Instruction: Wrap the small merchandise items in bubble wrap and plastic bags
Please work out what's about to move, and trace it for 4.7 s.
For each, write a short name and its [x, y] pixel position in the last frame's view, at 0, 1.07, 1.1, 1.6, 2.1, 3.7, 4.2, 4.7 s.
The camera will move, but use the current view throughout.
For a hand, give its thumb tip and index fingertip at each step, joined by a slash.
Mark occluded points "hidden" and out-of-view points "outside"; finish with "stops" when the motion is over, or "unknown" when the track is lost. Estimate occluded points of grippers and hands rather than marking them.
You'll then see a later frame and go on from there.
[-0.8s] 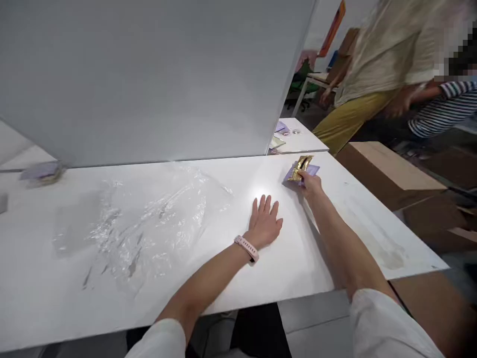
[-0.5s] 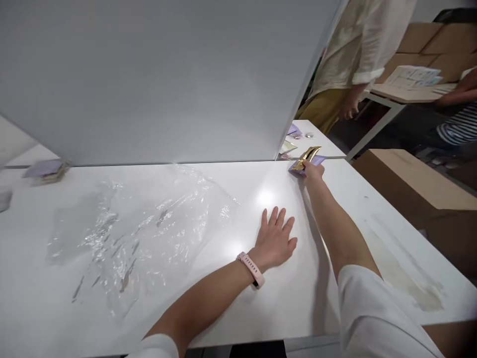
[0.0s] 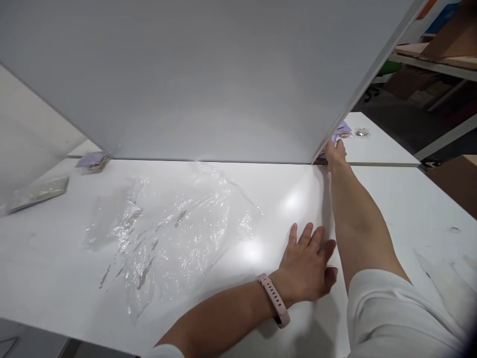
few purple and gold sachets: [337, 138] [319, 174] [319, 174] [319, 174] [319, 174] hidden hidden hidden
large clear plastic bag: [179, 237] [168, 256] [172, 248] [177, 246] [173, 247] [58, 272] outside outside
left hand: [336, 269]/[333, 243] [206, 297]/[219, 301] [199, 301]/[212, 305] [123, 227]/[99, 212] [169, 247]/[174, 223] [56, 259]/[65, 235] outside outside

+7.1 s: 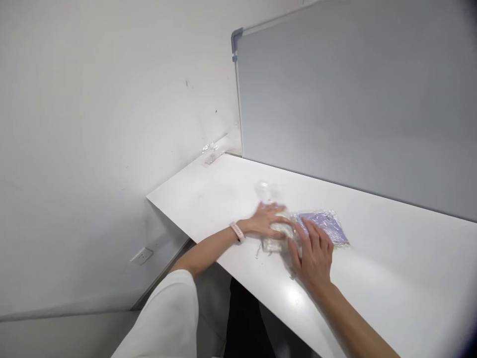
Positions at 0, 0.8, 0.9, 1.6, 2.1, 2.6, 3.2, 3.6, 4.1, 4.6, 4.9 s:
green and purple foil pouches: [274, 231] [295, 229] [295, 229] [295, 229] outside outside stops
clear air-column bag with black dashes: [211, 153] [219, 153] [223, 157] [328, 318] outside [424, 352] outside outside [391, 343] [357, 323] [358, 325]
small red and silver packet: hidden hidden hidden hidden hidden [335, 262] [355, 277] [371, 288] [341, 270] [333, 270] [325, 269]
clear crinkled plastic wrap sheet: [270, 204] [297, 207] [297, 207] [297, 207] outside [447, 285] stops
left hand: [282, 235]/[287, 222] [216, 162]/[215, 157] [217, 167]/[217, 162] [269, 259]/[291, 259] [354, 283]/[358, 267] [319, 278]/[316, 251] [345, 292]/[348, 269] [353, 291]/[357, 274] [335, 284]/[326, 255] [292, 247]/[292, 231] [306, 265]/[301, 242]
right hand: [288, 240]/[289, 225] [283, 237]/[275, 228] [283, 238]/[275, 229] [354, 299]/[341, 279] outside [407, 353]/[390, 341] outside outside [351, 296]/[336, 277] [325, 289]/[328, 251] [313, 275]/[310, 252]

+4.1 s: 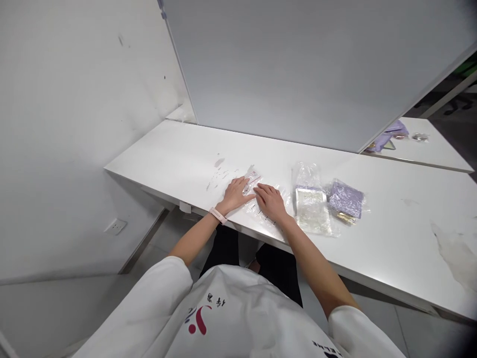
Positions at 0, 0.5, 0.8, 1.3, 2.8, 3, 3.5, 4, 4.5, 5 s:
clear air-column bag with black dashes: [265, 203] [254, 203] [256, 204] [252, 204] [256, 203] [256, 203] [255, 204] [255, 192] [218, 172] [202, 165]
small red and silver packet: [252, 182] [248, 183] [245, 185] [256, 182] [269, 182] [295, 171] [382, 184] [390, 186] stops
left hand: [251, 193]/[249, 179] [228, 179]/[229, 170] [234, 186]/[233, 174] [244, 196]/[246, 180] [248, 180]/[252, 171] [249, 180]/[251, 171] [249, 179]/[255, 171] [273, 203]/[272, 187] [226, 177]/[230, 168] [212, 183]/[215, 176]
right hand: [258, 195]/[253, 190] [245, 196]/[250, 177] [240, 191]/[241, 181] [252, 185]/[256, 175] [266, 186]/[265, 181] [295, 166]/[291, 163] [375, 180]/[391, 177] [312, 209]/[314, 197] [302, 217]/[305, 206] [298, 216]/[306, 205]

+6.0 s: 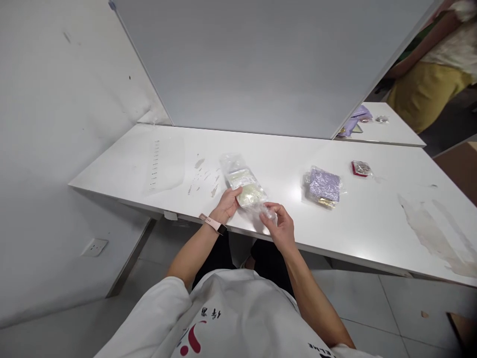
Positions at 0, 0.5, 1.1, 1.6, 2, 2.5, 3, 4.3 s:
green and purple foil pouches: [245, 186] [244, 182] [262, 185] [262, 186] [258, 183] [261, 191] [258, 182] [245, 188]
clear crinkled plastic wrap sheet: [250, 194] [247, 204] [261, 206] [262, 208] [265, 207] [282, 214] [270, 217] [265, 205]
left hand: [245, 187]/[247, 186] [246, 184]/[245, 178] [255, 194]/[254, 185] [261, 192]/[255, 191] [282, 203]/[286, 201] [302, 262]/[308, 242] [273, 190]/[251, 171] [251, 192]/[249, 196]
right hand: [261, 215]/[267, 218] [283, 207]/[280, 202] [268, 184]/[272, 190] [270, 184]/[275, 193] [280, 176]/[270, 178] [277, 182]/[275, 181] [276, 183]/[271, 181] [262, 196]/[258, 187]

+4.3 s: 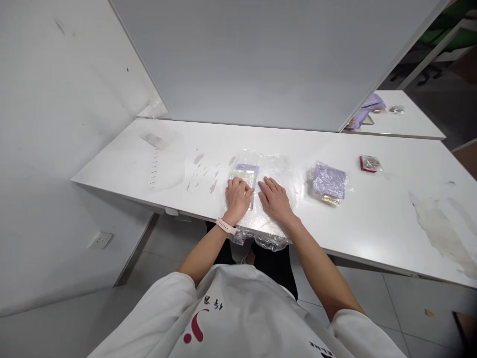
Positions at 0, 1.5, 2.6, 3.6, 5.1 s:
thick stack of purple and gold sachets: [329, 184] [329, 184] [329, 184] [329, 184] [279, 164]
green and purple foil pouches: [244, 184] [247, 185] hidden [369, 166] [369, 166]
clear crinkled plastic wrap sheet: [265, 202] [255, 196] [255, 196] [248, 191] [157, 162]
left hand: [251, 188]/[248, 192] [249, 195]/[232, 169] [243, 189]/[236, 172] [232, 206]/[230, 210] [248, 164]/[251, 159]
right hand: [261, 192]/[258, 183] [243, 162]/[247, 156] unknown

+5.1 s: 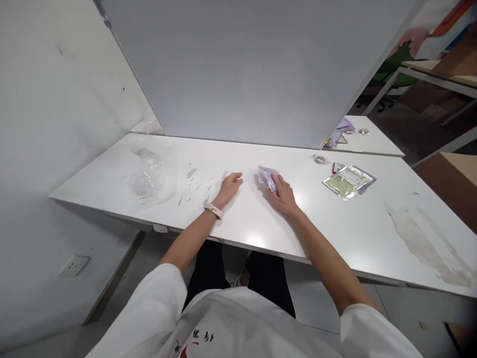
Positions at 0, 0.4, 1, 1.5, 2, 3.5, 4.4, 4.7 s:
thick stack of purple and gold sachets: [269, 179] [278, 175] [269, 189] [257, 173] [268, 188] [274, 193] [277, 192] [282, 189]
clear folded plastic wrapper: [267, 180] [276, 174] [270, 186] [261, 201] [258, 216] [274, 232] [277, 215] [265, 213]
left hand: [240, 179]/[243, 174] [270, 179]/[260, 163] [271, 180]/[274, 180] [256, 174]/[252, 171] [265, 171]/[271, 178] [267, 177]/[267, 183] [265, 175]/[259, 179] [247, 176]/[241, 171]
right hand: [268, 188]/[272, 175] [280, 180]/[277, 177] [273, 185]/[274, 182] [272, 212]/[267, 215] [281, 185]/[282, 185] [277, 189]/[280, 173] [278, 190]/[276, 184] [282, 187]/[285, 180]

